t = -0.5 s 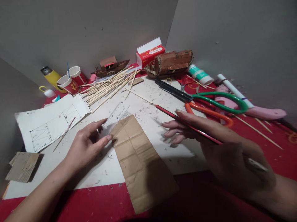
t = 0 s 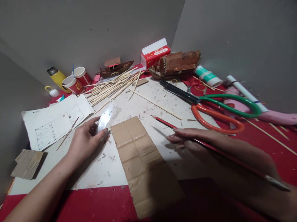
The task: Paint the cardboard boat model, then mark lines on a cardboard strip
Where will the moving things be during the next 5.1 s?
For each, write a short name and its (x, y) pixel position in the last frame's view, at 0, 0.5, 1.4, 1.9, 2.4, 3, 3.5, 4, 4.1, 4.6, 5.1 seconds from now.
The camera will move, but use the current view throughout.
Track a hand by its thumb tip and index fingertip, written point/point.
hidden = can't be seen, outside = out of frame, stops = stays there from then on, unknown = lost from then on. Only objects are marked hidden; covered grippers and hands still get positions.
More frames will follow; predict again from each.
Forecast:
brown cardboard strip: (144, 165) (144, 165) (144, 165) (144, 165) (147, 167) (150, 172) (143, 140) (147, 141) (147, 141) (147, 141) (144, 135)
clear plastic ruler: (103, 125) (106, 124) (148, 120) (174, 101) (195, 80) (198, 79) (180, 95) (150, 122) (146, 135) (140, 151) (143, 154)
red and black pencil: (211, 148) (216, 150) (218, 145) (240, 139) (260, 140) (267, 140) (262, 141) (234, 144) (222, 147) (188, 151) (170, 126)
left hand: (107, 130)/(102, 119) (109, 131)/(105, 121) (155, 109)/(141, 107) (125, 106)/(120, 103) (124, 129)/(123, 126) (124, 136)/(123, 127) (121, 156)/(115, 141) (116, 160)/(115, 154) (104, 157)/(103, 153) (128, 185)/(126, 153) (130, 188)/(128, 154)
right hand: (185, 146)/(175, 133) (189, 144)/(177, 136) (186, 151)/(180, 129) (187, 134)/(181, 122) (202, 124)/(203, 120) (205, 124)/(206, 120) (215, 126)/(208, 116) (201, 139)/(188, 133) (197, 144)/(182, 139) (174, 156)/(159, 148) (157, 133)/(145, 125)

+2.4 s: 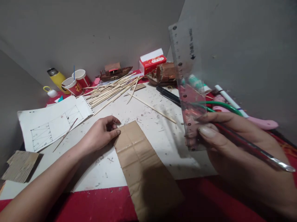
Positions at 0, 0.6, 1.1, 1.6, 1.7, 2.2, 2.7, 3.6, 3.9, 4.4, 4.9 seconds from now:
brown cardboard strip: (145, 168) (148, 172) (141, 141) (145, 142) (145, 142) (145, 142) (142, 137) (152, 148) (154, 148) (157, 166) (163, 166)
clear plastic ruler: (188, 88) (189, 88) (175, 100) (149, 123) (146, 136) (139, 152) (141, 155) (145, 159) (145, 159) (136, 162) (139, 166)
red and black pencil: (241, 141) (247, 140) (243, 141) (221, 144) (212, 147) (183, 152) (167, 129) (162, 134) (158, 125) (159, 135) (170, 146)
left hand: (123, 131)/(122, 127) (124, 138)/(123, 129) (121, 157)/(114, 143) (116, 160)/(114, 155) (104, 158)/(102, 154) (126, 186)/(125, 154) (128, 189)/(126, 155) (129, 190)/(129, 155) (127, 189)/(127, 155) (128, 191)/(127, 156) (128, 195)/(128, 159)
right hand: (194, 126)/(196, 123) (197, 126)/(198, 123) (206, 129)/(200, 120) (194, 140)/(183, 135) (190, 144)/(177, 140) (170, 157)/(156, 149) (154, 135)/(143, 127) (155, 143)/(146, 130) (150, 133)/(142, 123) (154, 140)/(145, 135) (162, 157)/(152, 146)

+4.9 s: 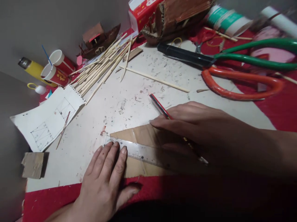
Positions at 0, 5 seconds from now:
red and black pencil: (177, 128) (187, 139)
left hand: (134, 182)/(127, 149) (137, 191)/(127, 149)
right hand: (167, 142)/(153, 131) (176, 147)/(156, 142)

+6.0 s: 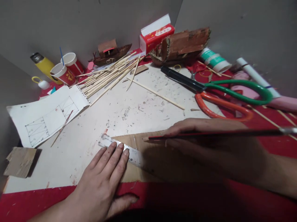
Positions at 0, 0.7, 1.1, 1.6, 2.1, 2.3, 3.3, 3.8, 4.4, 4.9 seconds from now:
red and black pencil: (160, 128) (145, 120) (142, 123) (140, 127) (141, 128) (142, 127) (148, 121) (148, 122) (150, 119) (153, 116)
left hand: (133, 196)/(128, 153) (134, 200)/(128, 154) (134, 202)/(129, 154) (135, 202)/(129, 153) (136, 202)/(129, 153) (136, 202)/(128, 153) (133, 198)/(127, 154) (132, 196)/(127, 154) stops

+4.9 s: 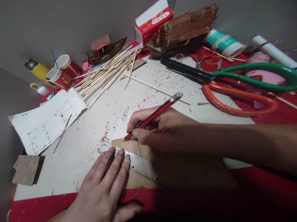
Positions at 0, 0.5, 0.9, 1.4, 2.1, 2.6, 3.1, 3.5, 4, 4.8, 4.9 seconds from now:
brown cardboard strip: (169, 164) (169, 164) (169, 164) (169, 164) (169, 164) (169, 164) (169, 164) (169, 164) (167, 165) (172, 176) (172, 179)
clear plastic ruler: (136, 163) (136, 161) (135, 159) (136, 158) (135, 158) (135, 158) (135, 159) (135, 159) (133, 165) (134, 179) (133, 183)
red and black pencil: (153, 117) (149, 124) (143, 129) (140, 131) (145, 130) (147, 129) (148, 130) (149, 128) (150, 131) (161, 144) (166, 146)
left hand: (138, 202)/(129, 161) (138, 205)/(129, 160) (137, 205)/(128, 158) (136, 202)/(129, 158) (135, 199)/(129, 156) (135, 199)/(129, 156) (135, 200)/(129, 157) (136, 199)/(129, 157) (126, 187)/(120, 166) (120, 186)/(114, 178) (116, 186)/(111, 185)
right hand: (138, 134)/(133, 139) (130, 136)/(126, 140) (126, 139)/(121, 144) (128, 141)/(121, 146) (135, 140)/(140, 151) (141, 142)/(150, 152) (141, 145)/(157, 150) (144, 147)/(157, 153) (136, 139)/(137, 136) (157, 155)/(150, 150) (160, 159)/(151, 151)

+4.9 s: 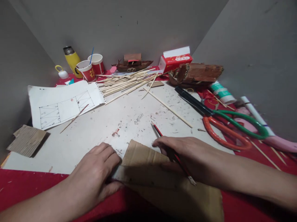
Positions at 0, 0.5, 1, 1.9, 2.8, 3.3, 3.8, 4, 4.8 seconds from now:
brown cardboard strip: (169, 182) (167, 165) (163, 167) (156, 168) (153, 171) stops
clear plastic ruler: (137, 176) (138, 169) (121, 145) (141, 157) (145, 170) (148, 166) (146, 164) (149, 164) (147, 150)
red and black pencil: (172, 152) (198, 143) (209, 154) (177, 151) (179, 160) (184, 159) (182, 159) (181, 159) (175, 158)
left hand: (120, 175)/(117, 173) (117, 168)/(125, 166) (110, 143)/(114, 138) (145, 173)/(135, 148) (138, 170)/(146, 139) (141, 170)/(153, 138) (137, 164)/(151, 136) (136, 166)/(144, 136) (143, 184)/(144, 139)
right hand: (165, 162)/(156, 153) (172, 141)/(174, 138) (184, 147)/(183, 146) (163, 161)/(163, 142) (164, 165)/(162, 147) (171, 159)/(165, 149) (169, 160)/(163, 149) (171, 160)/(164, 151) (172, 177)/(163, 168)

